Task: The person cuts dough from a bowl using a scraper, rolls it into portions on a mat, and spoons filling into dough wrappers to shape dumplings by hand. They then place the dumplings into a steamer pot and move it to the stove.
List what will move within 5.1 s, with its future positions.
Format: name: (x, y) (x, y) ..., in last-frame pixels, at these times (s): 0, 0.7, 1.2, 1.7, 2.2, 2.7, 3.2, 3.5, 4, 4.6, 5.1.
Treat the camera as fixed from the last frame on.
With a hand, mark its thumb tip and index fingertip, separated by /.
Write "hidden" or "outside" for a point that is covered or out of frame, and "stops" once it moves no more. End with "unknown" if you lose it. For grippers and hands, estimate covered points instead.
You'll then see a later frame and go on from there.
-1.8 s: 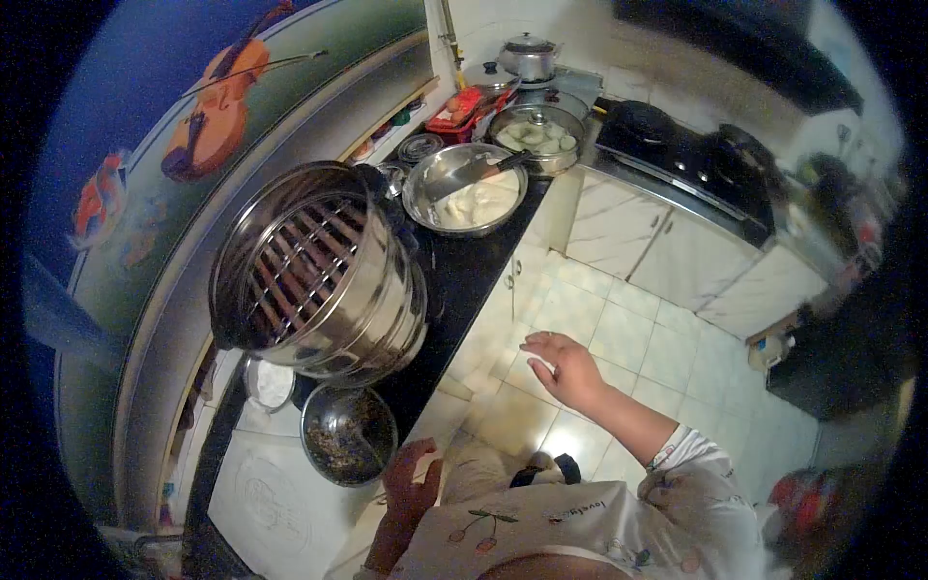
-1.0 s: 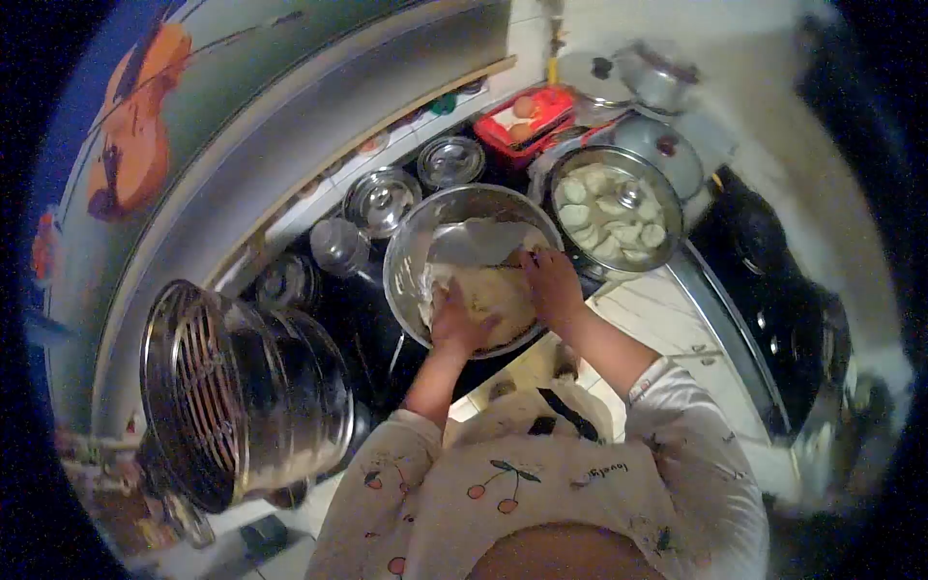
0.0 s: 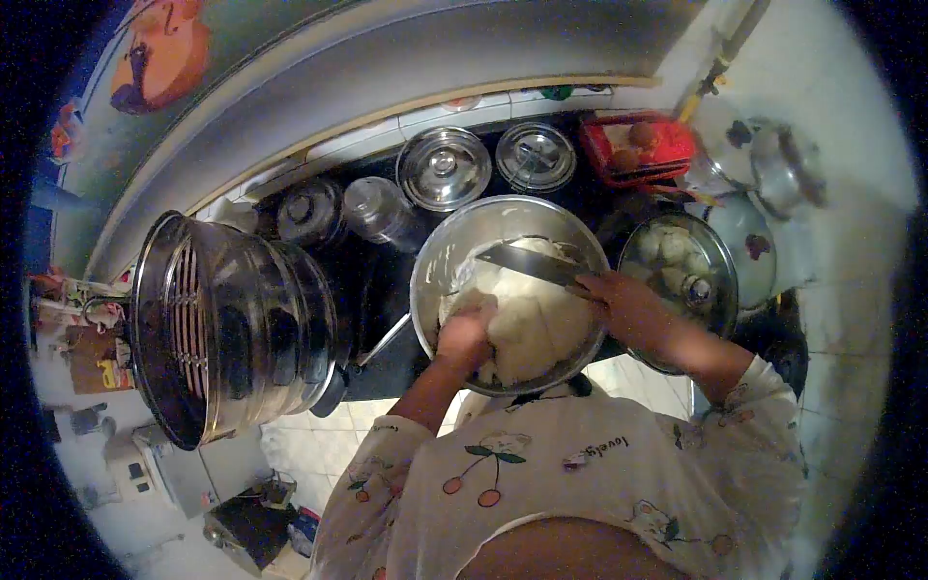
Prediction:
steel cleaver with black handle: (536, 267) (579, 275) (589, 303) (582, 300) (597, 317) (600, 301) (605, 268) (615, 268) (606, 276) (587, 271) (559, 277)
large piece of white dough: hidden hidden hidden hidden hidden hidden hidden hidden (527, 265) (513, 285) (503, 279)
left hand: (483, 343)/(493, 300) (488, 357)/(487, 303) (560, 262)/(551, 245) (546, 295)/(541, 283) (546, 257)/(544, 256) (552, 285)/(549, 278) (553, 304)/(537, 267) (532, 285)/(529, 256) (534, 268)/(528, 234) (519, 301)/(519, 277) (525, 291)/(520, 267)
right hand: (592, 306)/(580, 278) (632, 317)/(617, 290) (625, 343)/(615, 317) (608, 344)/(600, 310) (608, 351)/(599, 313) (606, 343)/(607, 299) (628, 317)/(623, 295) (630, 318)/(626, 298) (604, 330)/(596, 324) (591, 340)/(591, 320) (562, 321)/(559, 318)

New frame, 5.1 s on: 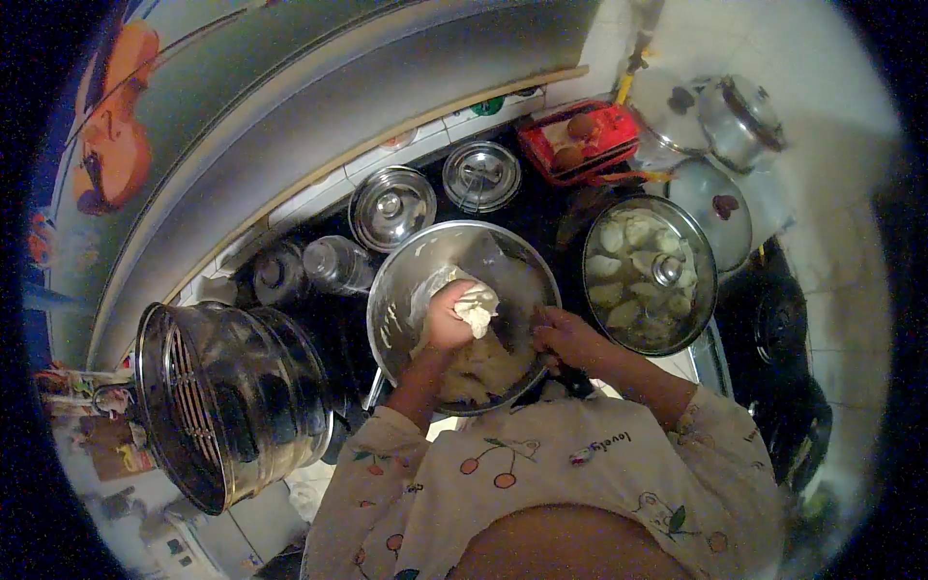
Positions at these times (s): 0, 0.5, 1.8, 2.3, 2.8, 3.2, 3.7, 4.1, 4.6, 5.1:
steel cleaver with black handle: (509, 297) (491, 308) (470, 329) (500, 306) (495, 256) (483, 269) hidden hidden hidden hidden
large piece of white dough: (468, 304) (433, 301) (355, 330) (407, 403) (443, 497) (394, 526) (284, 550) (215, 503) (191, 440) (205, 436)
left hand: (492, 311)/(483, 289) (448, 313)/(422, 284) (388, 336)/(328, 307) (372, 424)/(383, 386) (439, 516)/(424, 493) (393, 538)/(378, 521) (287, 559)/(268, 552) (223, 518)/(215, 507) (200, 442)/(198, 434) (214, 452)/(213, 438)
right hand: (534, 332)/(532, 329) (528, 337)/(526, 342) (511, 363)/(508, 362) (544, 364)/(536, 335) (553, 303)/(535, 278) (508, 322)/(507, 293) (279, 544)/(277, 529) (206, 500)/(205, 489) (176, 442)/(176, 431) (197, 428)/(202, 426)

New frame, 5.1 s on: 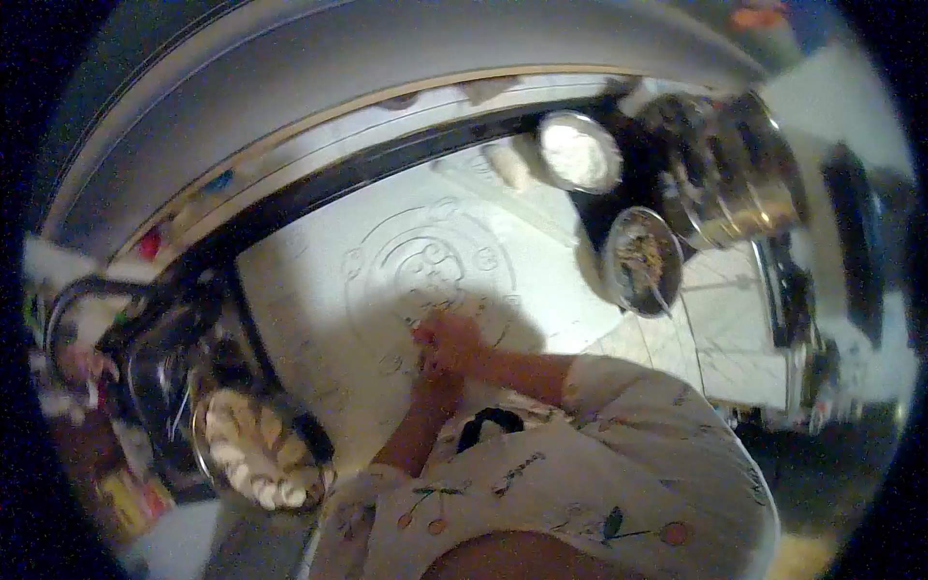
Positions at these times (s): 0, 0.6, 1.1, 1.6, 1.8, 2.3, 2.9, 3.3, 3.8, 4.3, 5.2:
large piece of white dough: (436, 348) (422, 341) (427, 324) (428, 315) (409, 328) (424, 347) (403, 339) (407, 353) (391, 351) (375, 342) (384, 354)
left hand: (461, 373)/(462, 344) (464, 381)/(448, 338) (464, 394)/(446, 355) (461, 389)/(441, 350) (437, 368)/(415, 334) (437, 392)/(437, 352) (443, 395)/(432, 362) (448, 396)/(434, 367) (449, 402)/(428, 371) (450, 399)/(425, 369) (458, 409)/(425, 371)
right hand: (422, 335)/(431, 328) (392, 317)/(410, 321) (386, 315)/(409, 316) (390, 298)/(404, 308) (420, 283)/(423, 283) (399, 327)/(413, 328) (369, 312)/(386, 310) (387, 340)/(398, 338) (366, 341)/(373, 333) (353, 332)/(340, 304) (384, 373)/(367, 348)

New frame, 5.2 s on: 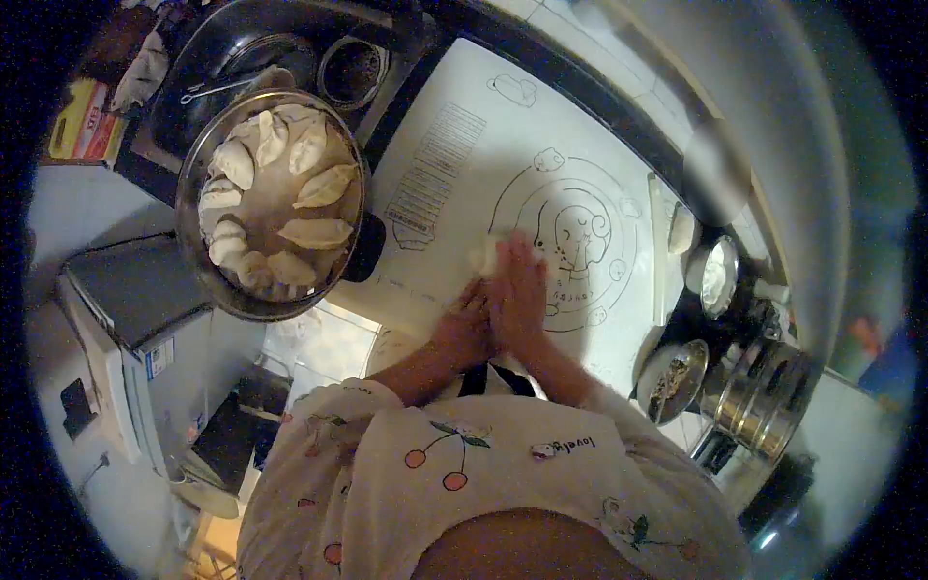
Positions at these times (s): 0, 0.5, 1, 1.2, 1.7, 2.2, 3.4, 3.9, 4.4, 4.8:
large piece of white dough: (515, 254) (523, 275) (499, 305) (530, 313) (528, 309) (580, 224) (546, 274) (552, 275) (547, 252) (560, 216)
left hand: (497, 352)/(508, 297) (493, 346)/(505, 298) (470, 358)/(475, 319) (530, 343)/(524, 290) (508, 322)/(524, 289) (566, 225)/(583, 199) (512, 288)/(526, 240) (504, 280)/(523, 244) (551, 259)/(562, 209) (562, 236)/(570, 169)
right hand: (495, 267)/(503, 233) (509, 301)/(515, 269) (496, 314)/(504, 277) (517, 345)/(528, 305) (534, 327)/(540, 297) (591, 229)/(603, 203) (561, 294)/(574, 259) (571, 294)/(590, 264) (547, 236)/(576, 206) (571, 185)/(599, 161)

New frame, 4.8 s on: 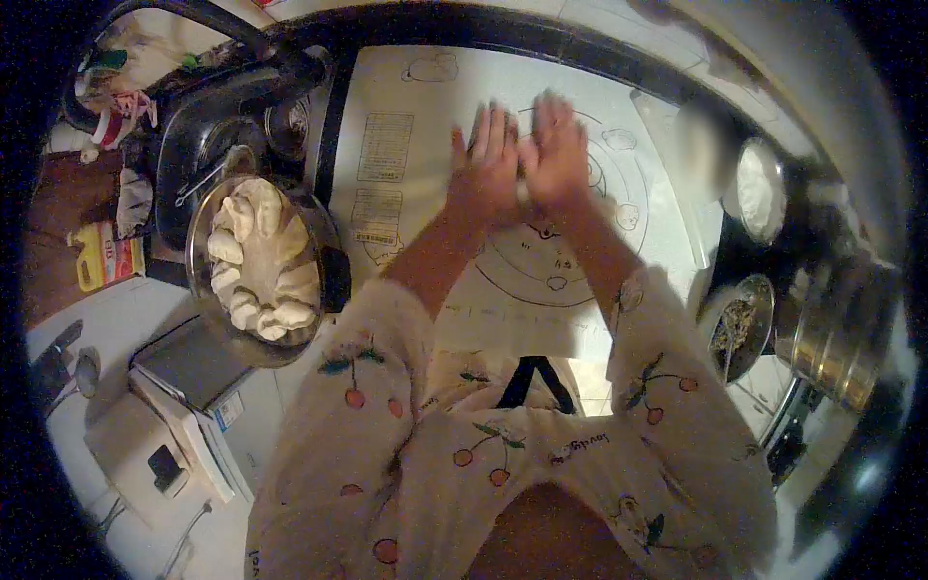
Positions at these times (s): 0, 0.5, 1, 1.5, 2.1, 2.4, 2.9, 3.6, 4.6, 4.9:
large piece of white dough: (521, 181) (520, 221) (543, 254) (538, 266) (525, 261) (516, 269) (516, 269) (516, 269) (492, 266) (491, 275)
small dough portion: hidden hidden hidden hidden hidden (628, 284) (639, 294) (654, 309) (673, 248) (673, 248)
left hand: (536, 201)/(512, 125) (490, 189)/(476, 137) (556, 263)/(564, 213) (537, 317)/(542, 246) (561, 278)/(562, 262) (649, 295)/(640, 246) (664, 322)/(707, 297) (664, 320)/(652, 251) (519, 273)/(519, 261) (536, 278)/(531, 259)
right hand: (521, 143)/(543, 103) (557, 205)/(570, 162) (527, 235)/(544, 192) (575, 290)/(587, 258) (571, 309)/(577, 299) (666, 311)/(665, 275) (724, 341)/(760, 289) (672, 354)/(697, 327) (521, 295)/(532, 284) (530, 325)/(536, 307)

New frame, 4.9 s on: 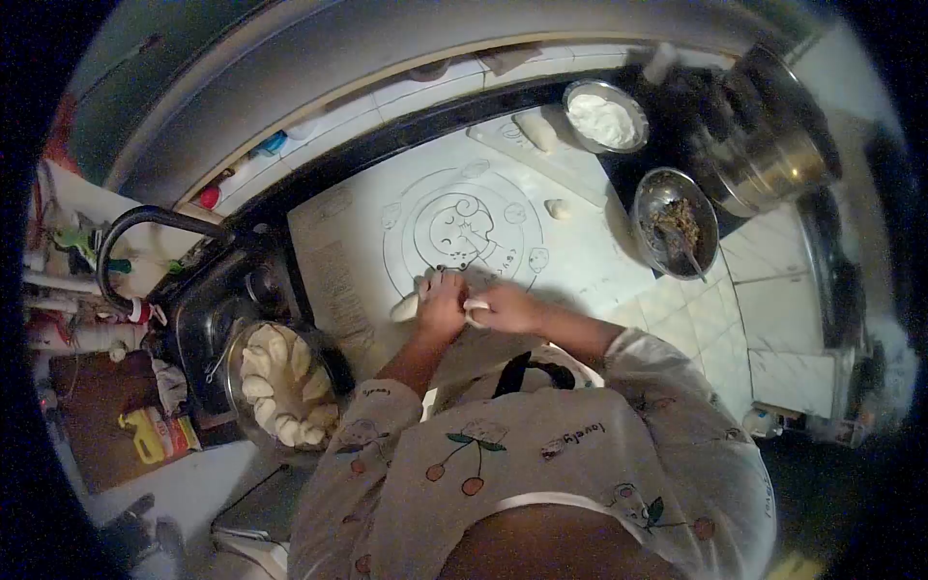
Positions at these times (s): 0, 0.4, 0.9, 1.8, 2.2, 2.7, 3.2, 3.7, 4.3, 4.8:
large piece of white dough: (422, 303) (466, 296) (466, 296) (466, 296) (466, 296) (466, 296) (437, 298) (441, 306) (432, 306) (410, 309)
small dough portion: (476, 307) (500, 271) (517, 264) (538, 255) (567, 245) (562, 254) (548, 233) stops
small dough portion: hidden hidden hidden hidden hidden hidden hidden hidden (477, 299) (503, 259)
left hand: (466, 294)/(458, 284) (480, 232)/(489, 205) (439, 230)/(494, 178) (544, 249)/(503, 100) (585, 506)/(766, 420) (538, 494)/(440, 398) (462, 319)/(440, 287) (455, 308)/(450, 296) (456, 295)/(451, 289) (450, 249)/(416, 236)
right hand: (471, 322)/(474, 311) (488, 283)/(487, 226) (487, 226)/(479, 160) (536, 220)/(526, 232) (566, 212)/(559, 223) (560, 221)/(552, 233) (493, 287)/(486, 264) (457, 310)/(463, 304) (473, 311)/(477, 305) (497, 268)/(486, 224)

